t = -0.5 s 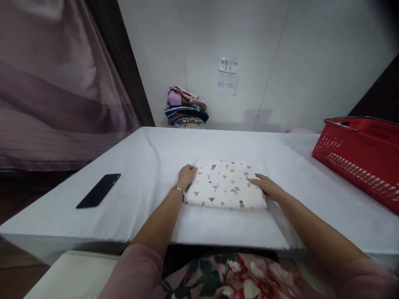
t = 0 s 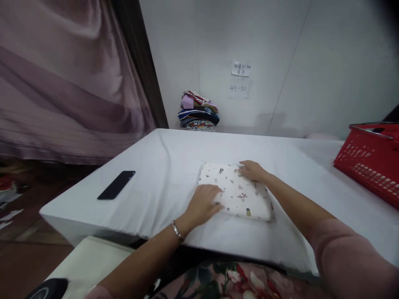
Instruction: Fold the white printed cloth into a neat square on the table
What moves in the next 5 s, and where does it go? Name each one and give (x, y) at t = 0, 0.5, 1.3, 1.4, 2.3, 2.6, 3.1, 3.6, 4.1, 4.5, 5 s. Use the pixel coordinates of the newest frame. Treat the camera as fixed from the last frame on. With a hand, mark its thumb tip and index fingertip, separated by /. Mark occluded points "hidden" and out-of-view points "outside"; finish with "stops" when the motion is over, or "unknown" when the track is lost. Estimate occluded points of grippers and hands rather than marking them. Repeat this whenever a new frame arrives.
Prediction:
white printed cloth: (235, 190) (230, 185) (229, 184) (229, 184) (228, 184) (229, 184) (227, 185) (224, 185) stops
left hand: (221, 205)/(223, 190) (197, 180)/(207, 176) (210, 180)/(204, 177) (209, 181)/(203, 176) (209, 181)/(203, 175) (208, 178)/(205, 176) (206, 179)/(204, 175) (201, 181)/(196, 173) (196, 180)/(193, 173) (214, 188)/(215, 180) (213, 188)/(214, 180)
right hand: (239, 171)/(239, 164) (243, 177)/(247, 177) (243, 170)/(244, 175) (243, 170)/(243, 176) (241, 169)/(240, 174) (241, 170)/(242, 173) (238, 171)/(240, 175) (232, 175)/(233, 165) (228, 183)/(230, 175) (239, 170)/(237, 169) (233, 165)/(235, 168)

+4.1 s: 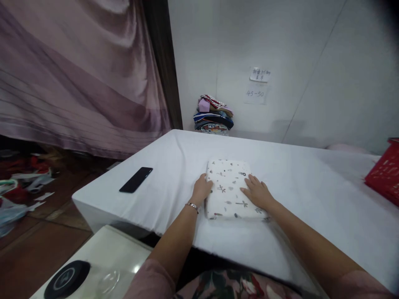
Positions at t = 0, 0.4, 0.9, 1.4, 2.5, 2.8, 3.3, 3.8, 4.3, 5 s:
white printed cloth: (233, 189) (236, 190) (235, 190) (234, 190) (234, 191) (234, 192) (233, 191) (223, 183) stops
left hand: (210, 182)/(207, 175) (228, 192)/(229, 184) (228, 192)/(228, 184) (226, 192)/(228, 186) (226, 192)/(227, 186) (226, 192)/(228, 186) (213, 181)/(207, 173) (207, 169)/(206, 164) (246, 191)/(239, 186) (238, 187)/(238, 189)
right hand: (242, 189)/(244, 181) (255, 177)/(252, 175) (247, 171)/(250, 174) (247, 169)/(250, 171) (249, 165)/(249, 167) (248, 167)/(249, 169) (247, 169)/(250, 172) (251, 177)/(253, 176) (248, 190)/(248, 188) (246, 190)/(245, 188)

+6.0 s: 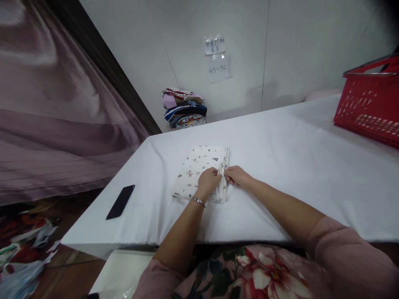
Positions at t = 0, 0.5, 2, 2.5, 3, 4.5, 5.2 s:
left hand: (219, 176)/(219, 174) (218, 175)/(218, 178) (215, 184)/(216, 180) (182, 184)/(180, 181) (178, 185)/(181, 184) (218, 183)/(220, 174) (226, 176)/(222, 165)
right hand: (224, 174)/(227, 178) (224, 174)/(226, 177) (219, 184)/(227, 187) (221, 188)/(226, 188) (221, 190)/(229, 190) (220, 194)/(225, 195) (228, 173)/(226, 170)

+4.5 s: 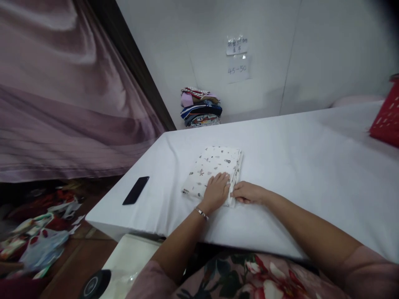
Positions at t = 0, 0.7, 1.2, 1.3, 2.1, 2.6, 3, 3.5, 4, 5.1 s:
left hand: (228, 185)/(231, 176) (237, 178)/(234, 167) (236, 181)/(235, 168) (237, 178)/(235, 168) (238, 154)/(234, 155) (233, 151)/(234, 154) (236, 151)/(236, 154) (237, 152)/(236, 153) (234, 151)/(234, 152) (232, 151)/(237, 149)
right hand: (230, 196)/(235, 198) (239, 176)/(238, 173) (241, 162)/(242, 159) (240, 159)/(242, 156) (240, 149)/(240, 154) (240, 151)/(239, 153) (241, 150)/(239, 153) (240, 150)/(238, 153) (240, 148)/(239, 152) (237, 148)/(238, 149)

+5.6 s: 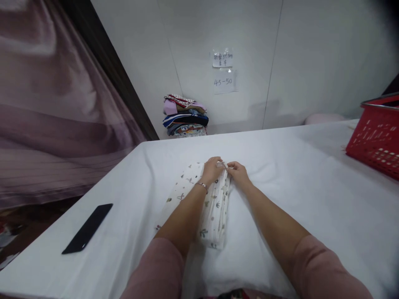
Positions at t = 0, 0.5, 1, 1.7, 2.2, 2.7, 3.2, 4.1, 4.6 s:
right hand: (227, 169)/(227, 166) (234, 165)/(234, 167) (227, 170)/(227, 168) (227, 167)/(228, 166) (225, 167)/(225, 164) (225, 167)/(227, 164) (226, 167)/(227, 164) (231, 165)/(231, 160) (231, 167)/(234, 172)

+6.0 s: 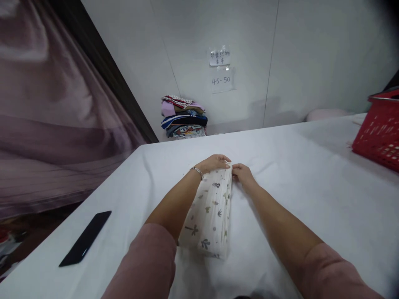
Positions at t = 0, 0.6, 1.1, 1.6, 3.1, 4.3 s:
left hand: (231, 167)/(231, 163) (231, 168)/(230, 164) (230, 168)/(230, 167) (229, 168)/(228, 167) (224, 210)/(219, 205) (224, 193)/(220, 189)

